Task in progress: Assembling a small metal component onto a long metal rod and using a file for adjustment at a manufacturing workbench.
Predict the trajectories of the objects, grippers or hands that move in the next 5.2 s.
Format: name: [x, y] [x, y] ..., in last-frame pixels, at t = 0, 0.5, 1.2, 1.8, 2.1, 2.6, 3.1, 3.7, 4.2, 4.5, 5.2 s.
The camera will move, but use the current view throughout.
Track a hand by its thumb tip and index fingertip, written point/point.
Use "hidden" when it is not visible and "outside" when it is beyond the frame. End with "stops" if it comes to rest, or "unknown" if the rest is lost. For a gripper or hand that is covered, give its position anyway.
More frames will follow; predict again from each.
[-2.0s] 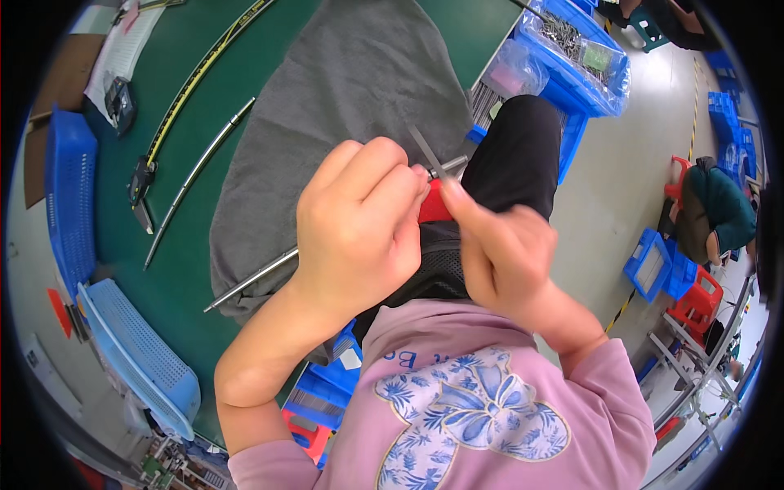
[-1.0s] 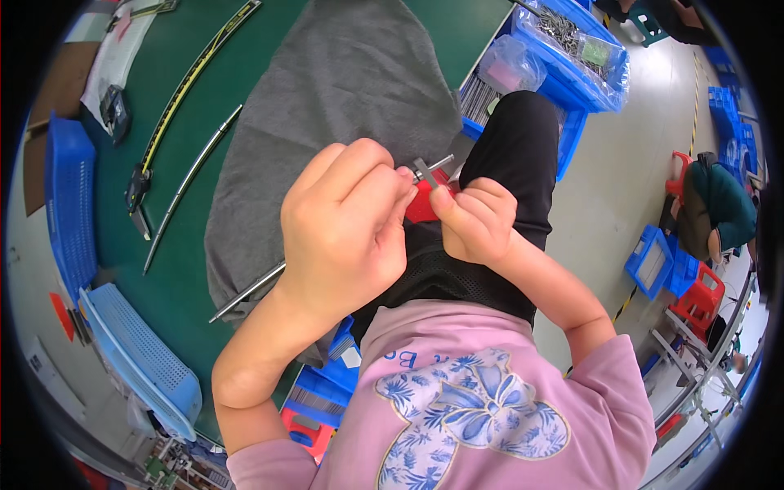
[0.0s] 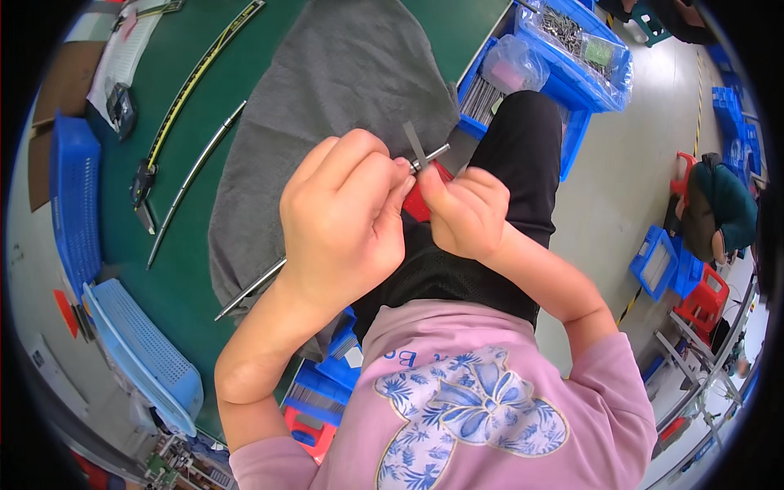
flat metal file: [421, 158] [419, 145] [444, 173] [434, 169] [433, 163] [441, 176] [427, 152] [465, 187] [444, 170] [433, 169] [429, 168]
right hand: [432, 192]/[414, 169] [433, 185]/[413, 167] [454, 200]/[432, 167] [444, 187]/[428, 164] [438, 182]/[421, 163] [443, 192]/[425, 171] [432, 182]/[417, 167] [470, 209]/[458, 193] [461, 217]/[452, 181] [449, 223]/[441, 183] [460, 222]/[433, 183]

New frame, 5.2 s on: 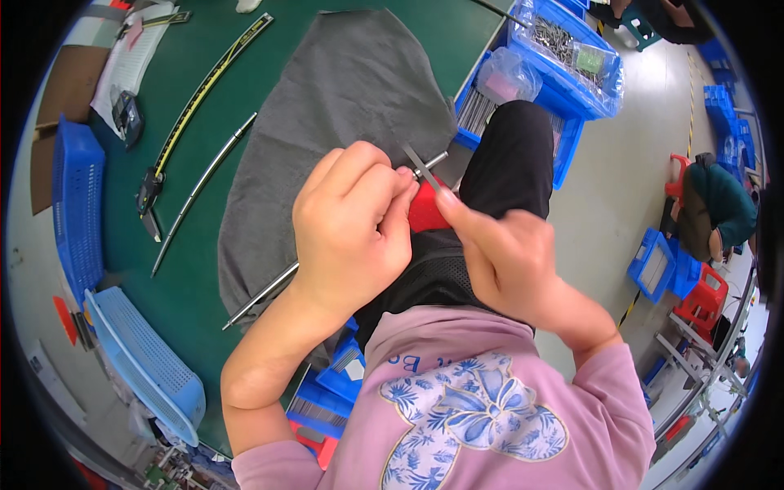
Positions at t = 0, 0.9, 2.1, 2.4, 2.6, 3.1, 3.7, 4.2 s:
flat metal file: [430, 179] [438, 179] [491, 175] [500, 134] [546, 76] hidden hidden hidden
long steel rod with collar: [294, 268] [301, 271] [294, 272] [288, 289] [192, 213] [179, 208] [174, 223] [196, 185]
left hand: [405, 186]/[398, 190] [410, 191]/[407, 192] [405, 191]/[404, 192] [395, 210]/[385, 198] [227, 177]/[210, 172] [240, 121]/[234, 115] [229, 128]/[218, 113] [132, 344]/[138, 351]
right hand: [460, 231]/[434, 193] [472, 221]/[437, 186] [472, 208]/[481, 155] [479, 169]/[481, 132] [539, 124]/[520, 115] unknown

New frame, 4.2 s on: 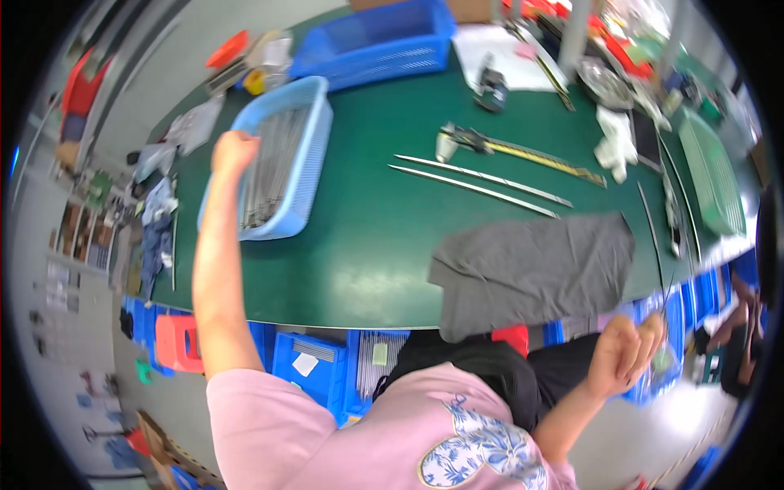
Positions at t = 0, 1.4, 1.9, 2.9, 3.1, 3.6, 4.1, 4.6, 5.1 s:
flat metal file: hidden [619, 296] [621, 311] [580, 326] [587, 327] [579, 319] [584, 311] [583, 325] [586, 312]
long steel rod with collar: hidden [550, 283] [545, 286] [521, 260] [522, 259] [524, 262] [521, 273] stops
left hand: [259, 138]/[250, 146] [537, 284]/[549, 280] [533, 288]/[540, 283] [575, 306]/[581, 301] [575, 304]/[582, 301] [575, 305]/[585, 301] [578, 308]/[581, 306] stops
right hand: [663, 328]/[653, 357] [601, 311]/[592, 319] [601, 317]/[595, 316] [573, 345]/[567, 342] [576, 346]/[574, 338] [567, 340]/[583, 326] [563, 343]/[584, 317] [565, 363]/[588, 330] [562, 359]/[587, 326]

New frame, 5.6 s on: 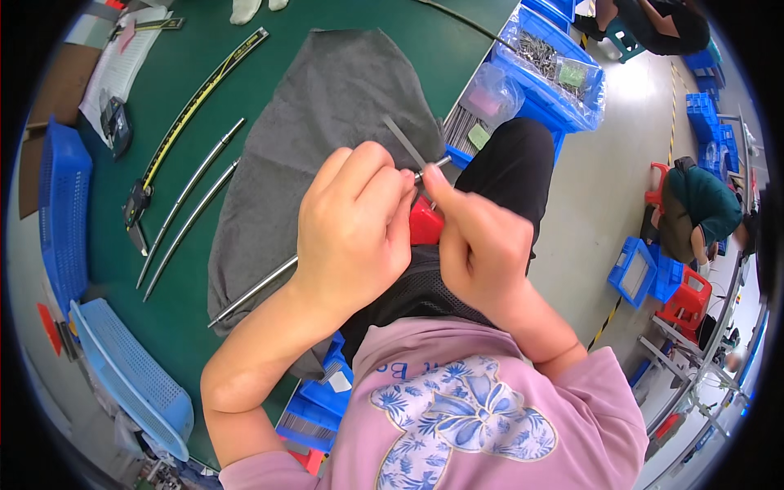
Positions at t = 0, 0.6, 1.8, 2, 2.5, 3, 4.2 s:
flat metal file: [415, 156] [418, 154] [421, 160] [430, 180] [437, 194] [413, 151] [408, 172]
right hand: [453, 226]/[432, 179] [445, 222]/[428, 181] [431, 207]/[420, 180] [437, 208]/[430, 186] [447, 208]/[435, 192] [462, 216]/[432, 180] [424, 208]/[414, 189]

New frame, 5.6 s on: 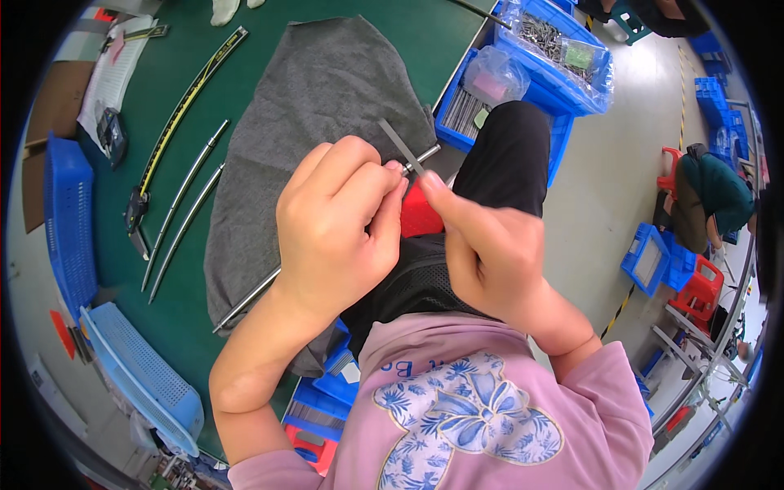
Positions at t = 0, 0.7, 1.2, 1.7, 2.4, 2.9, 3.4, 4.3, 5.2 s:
flat metal file: [412, 160] [405, 148] [428, 175] [433, 184] [432, 183] [410, 158] [422, 173] [416, 172] [411, 155]
right hand: [452, 224]/[428, 181] [459, 218]/[427, 173] [463, 232]/[436, 184] [477, 237]/[443, 197] [465, 236]/[437, 190] [452, 226]/[426, 183] [457, 236]/[432, 192] [443, 203]/[427, 179] [453, 207]/[425, 175]

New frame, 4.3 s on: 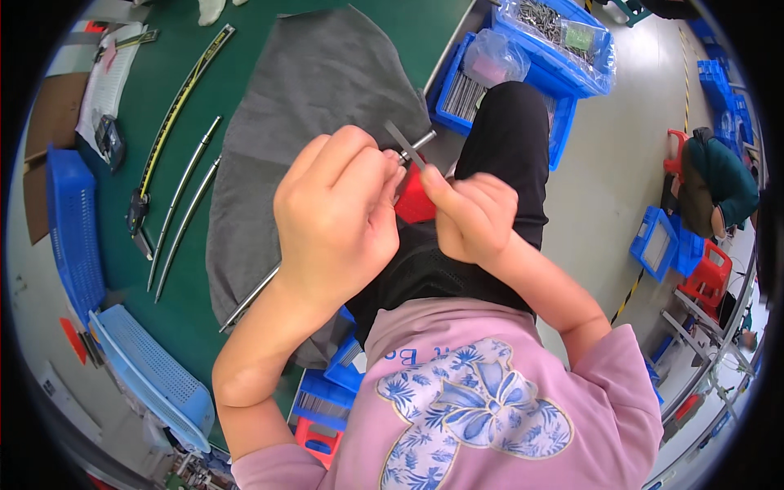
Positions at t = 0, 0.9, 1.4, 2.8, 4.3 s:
flat metal file: [415, 158] [408, 141] [433, 170] [462, 199] [462, 149]
left hand: [390, 175]/[388, 170] [390, 174]/[390, 172] [391, 173]/[386, 175] [388, 176]/[380, 179] [383, 188]/[378, 185]
right hand: [444, 189]/[426, 165] [454, 193]/[423, 160] [471, 210]/[437, 175] [485, 240]/[469, 208] [465, 206]/[467, 156]

